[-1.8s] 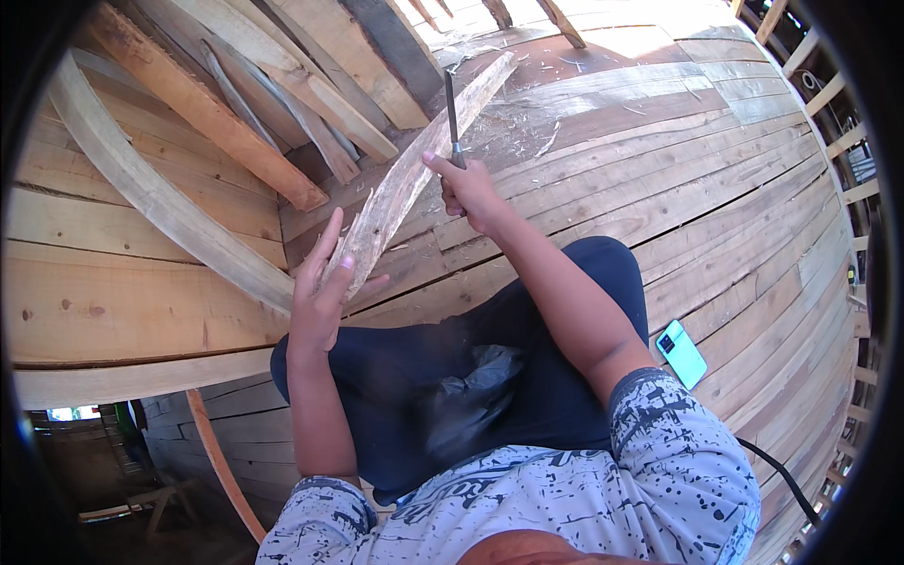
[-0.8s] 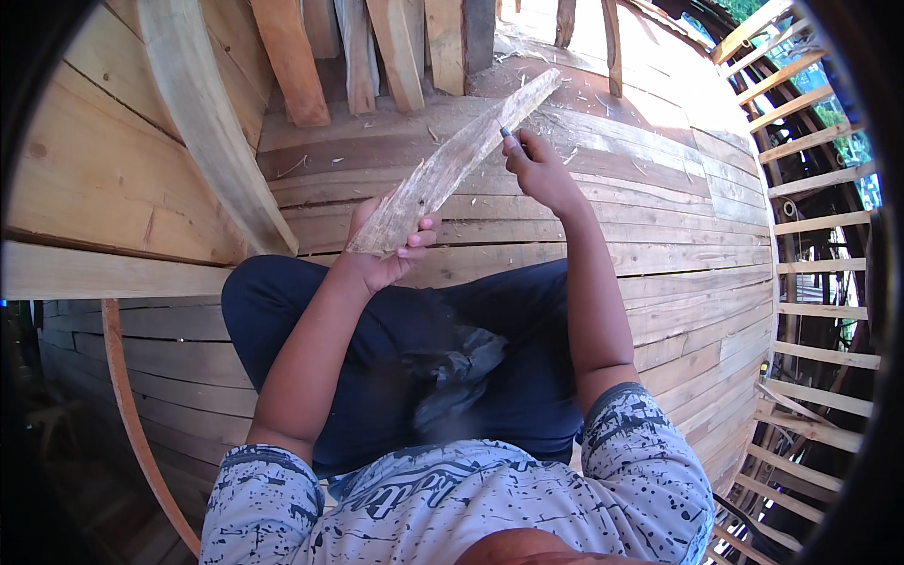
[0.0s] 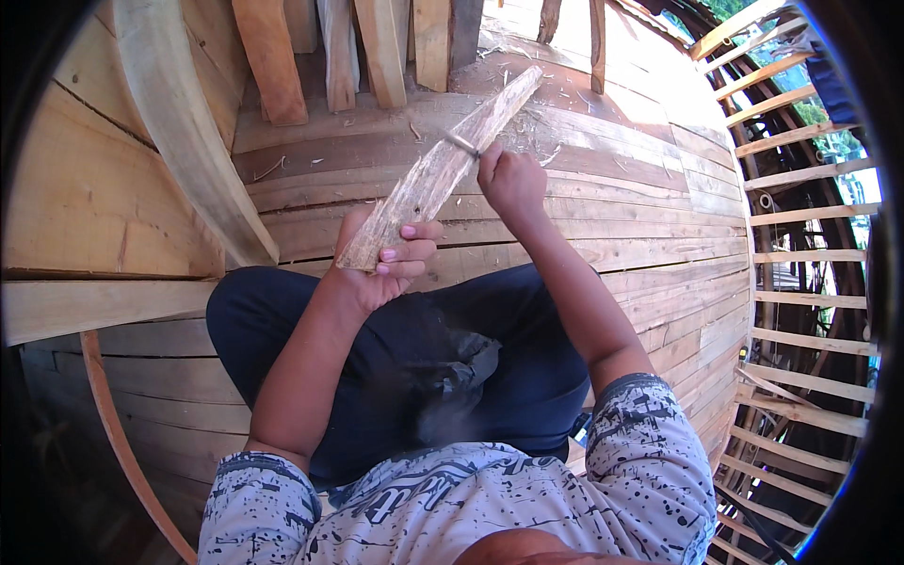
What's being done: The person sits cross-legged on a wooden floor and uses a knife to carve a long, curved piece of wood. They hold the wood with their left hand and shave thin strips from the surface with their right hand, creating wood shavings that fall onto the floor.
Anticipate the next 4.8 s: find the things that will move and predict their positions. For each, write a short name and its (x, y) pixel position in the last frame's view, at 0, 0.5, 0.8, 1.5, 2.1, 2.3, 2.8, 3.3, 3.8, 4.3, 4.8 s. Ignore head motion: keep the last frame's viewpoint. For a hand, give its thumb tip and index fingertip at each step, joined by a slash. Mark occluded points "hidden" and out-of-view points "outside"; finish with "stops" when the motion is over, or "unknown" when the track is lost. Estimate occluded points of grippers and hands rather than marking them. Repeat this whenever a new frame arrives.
long curved piece of wood: (441, 169) (432, 173) (424, 172) (405, 171) (400, 173) (406, 171) (405, 190) (403, 183) (408, 189) (417, 188) (424, 190)
carving knife: (468, 147) (462, 162) (472, 138) (424, 169) (423, 172) (465, 133) (419, 181) (446, 137) (458, 144) (488, 126) (507, 109)
left hand: (401, 210)/(432, 209) (389, 212)/(421, 208) (375, 220)/(406, 215) (348, 222)/(387, 214) (353, 226)/(388, 218) (358, 223)/(392, 218) (358, 231)/(397, 231) (352, 219)/(392, 223) (358, 222)/(392, 201) (362, 230)/(394, 208) (361, 232)/(392, 212)
right hand: (510, 146)/(512, 170) (483, 155)/(493, 191) (490, 140)/(503, 172) (466, 142)/(483, 171) (459, 157)/(478, 184) (481, 137)/(498, 167) (454, 163)/(476, 196) (471, 126)/(490, 149) (479, 136)/(497, 163) (509, 123)/(524, 144) (512, 111)/(509, 150)

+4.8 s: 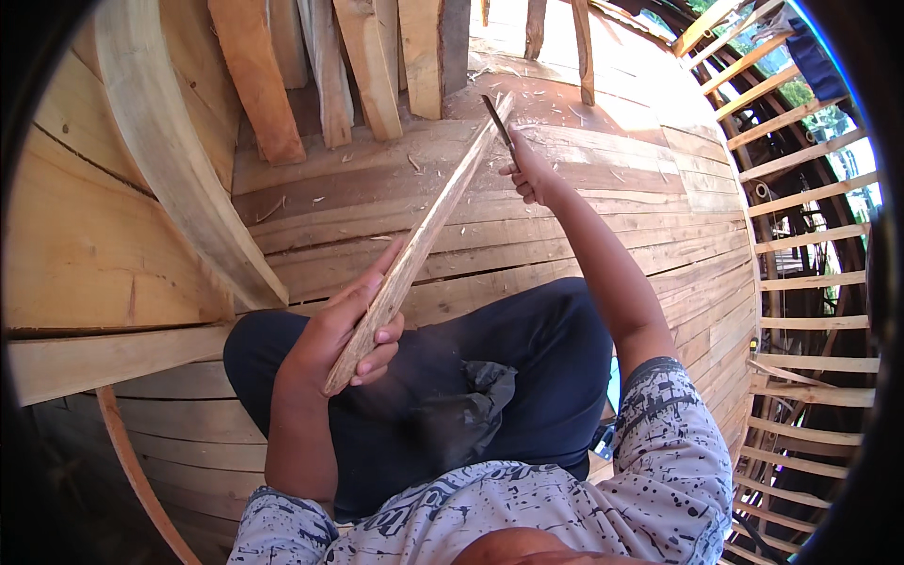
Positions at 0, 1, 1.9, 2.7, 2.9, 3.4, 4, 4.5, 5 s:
long curved piece of wood: (431, 229) (291, 183) outside outside outside outside outside outside outside
carving knife: (503, 131) (444, 159) (449, 93) (439, 68) (467, 119) (429, 85) (476, 137) (445, 76) (474, 88)
left hand: (373, 277)/(401, 252) (224, 99)/(187, 113) unknown
right hand: (509, 133)/(509, 173) (426, 171)/(412, 203) (469, 114)/(450, 135) (466, 105)/(444, 134) (469, 130)/(450, 159) (454, 110)/(430, 135) (473, 135)/(452, 161) (466, 109)/(440, 132) (478, 110)/(454, 140)

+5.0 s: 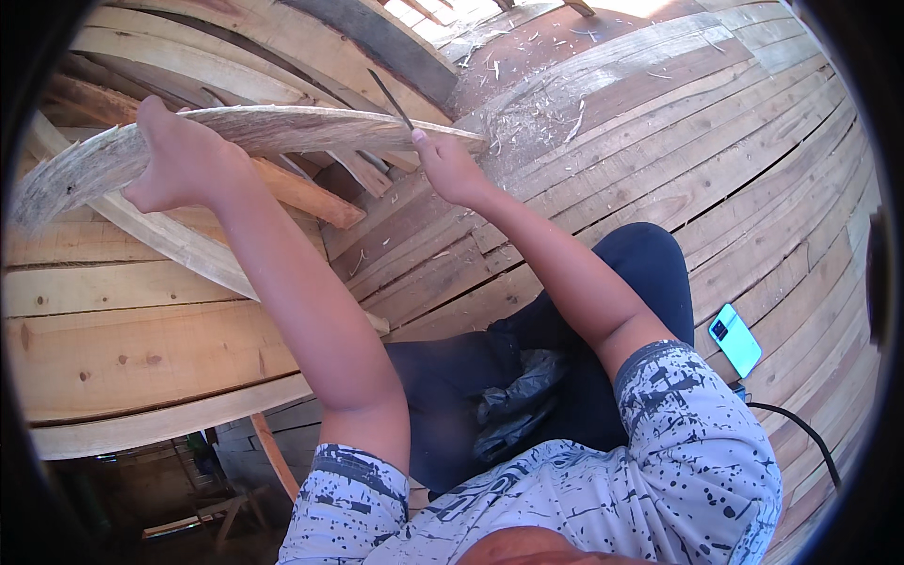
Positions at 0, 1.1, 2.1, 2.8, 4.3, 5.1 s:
long curved piece of wood: (257, 129) (253, 136) (257, 123) (256, 154) (258, 136) (253, 171)
carving knife: (403, 117) (403, 134) (445, 136) (456, 144) (466, 143) (401, 148)
left hand: (156, 110)/(137, 147) (157, 118)/(141, 137) (159, 109)/(136, 120) (152, 141)/(145, 160) (150, 112)/(134, 148) (143, 163)/(152, 158)
right hand: (412, 136)/(425, 165) (426, 135)/(433, 162) (451, 144)/(454, 171) (448, 145)/(454, 172) (458, 144)/(459, 169) (405, 148)/(413, 173)

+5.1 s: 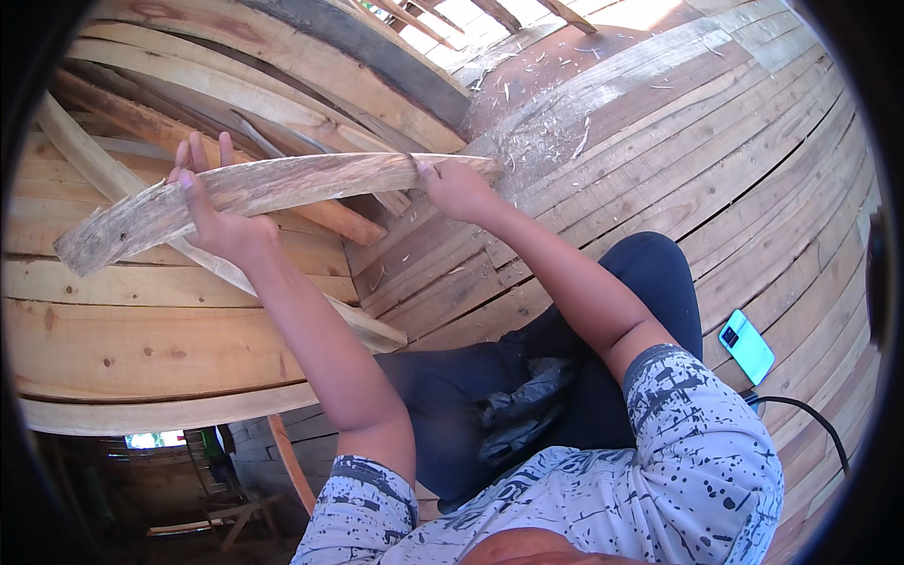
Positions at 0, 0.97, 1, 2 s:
long curved piece of wood: (280, 182) (280, 167) (279, 162) (293, 132)
carving knife: (415, 165) (387, 156) (389, 149) (448, 149)
left hand: (182, 170)/(190, 167) (185, 149)/(210, 134) (186, 144)/(210, 129) (198, 96)/(199, 101)
right hand: (418, 165)/(428, 189) (406, 164)/(419, 185) (408, 166)/(420, 186) (459, 157)/(464, 179)

